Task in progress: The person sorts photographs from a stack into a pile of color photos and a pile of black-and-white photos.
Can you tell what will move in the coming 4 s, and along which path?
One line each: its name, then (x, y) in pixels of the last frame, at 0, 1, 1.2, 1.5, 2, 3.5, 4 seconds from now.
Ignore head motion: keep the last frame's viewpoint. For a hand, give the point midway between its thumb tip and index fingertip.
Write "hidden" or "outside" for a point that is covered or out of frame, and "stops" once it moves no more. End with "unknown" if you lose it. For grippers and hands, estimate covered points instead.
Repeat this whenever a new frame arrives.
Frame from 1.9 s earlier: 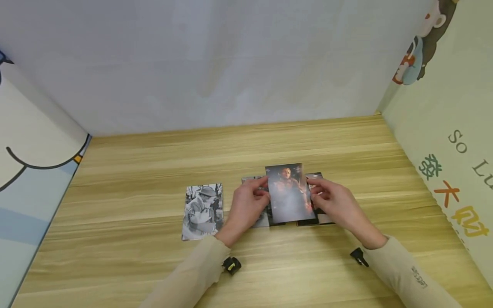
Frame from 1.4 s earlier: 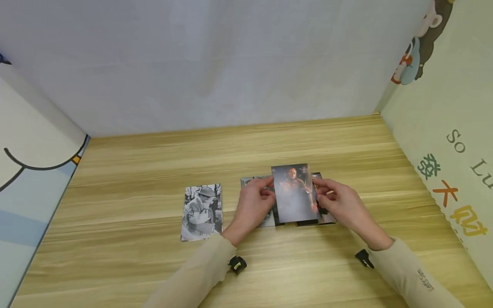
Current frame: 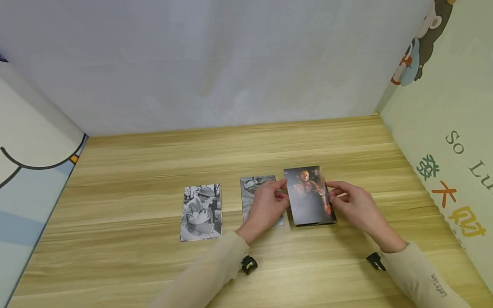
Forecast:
left hand: (281, 188) (284, 191) (283, 193) (284, 194) (286, 195) (281, 188) (269, 189)
right hand: (321, 189) (322, 190) (321, 191) (321, 192) (321, 194) (313, 188) (302, 189)

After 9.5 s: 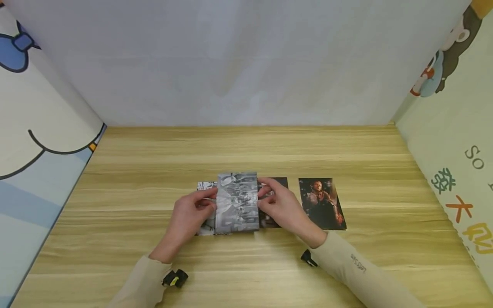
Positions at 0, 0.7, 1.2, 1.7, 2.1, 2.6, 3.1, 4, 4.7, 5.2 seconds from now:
black-and-white group photo: (237, 202) (225, 203) (217, 204) (213, 204) stops
left hand: (215, 195) (203, 196) (196, 196) (193, 196) (192, 196) (193, 197) (195, 197) (196, 199) (196, 199) (201, 194)
right hand: (254, 188) (242, 189) (235, 190) (232, 191) (231, 192) (230, 191) (230, 192) (230, 193) (234, 191) (251, 187)

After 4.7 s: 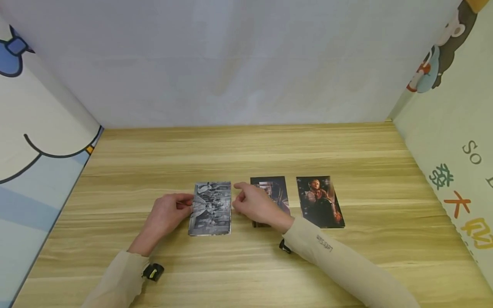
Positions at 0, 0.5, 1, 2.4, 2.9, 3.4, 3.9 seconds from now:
left hand: (193, 200) (198, 195) (216, 192) (249, 197) stops
right hand: (232, 191) (248, 187) (266, 187) (282, 190) (281, 190) (284, 189) (282, 186)

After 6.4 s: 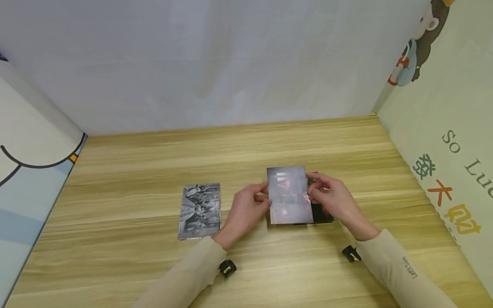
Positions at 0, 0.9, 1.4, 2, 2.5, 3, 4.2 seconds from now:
dark color photo of an interior scene: (290, 196) (298, 195) (304, 195) (307, 195) stops
left hand: (264, 189) (271, 190) (277, 189) (281, 190) stops
right hand: (302, 181) (309, 182) (315, 182) (315, 181) (318, 182) stops

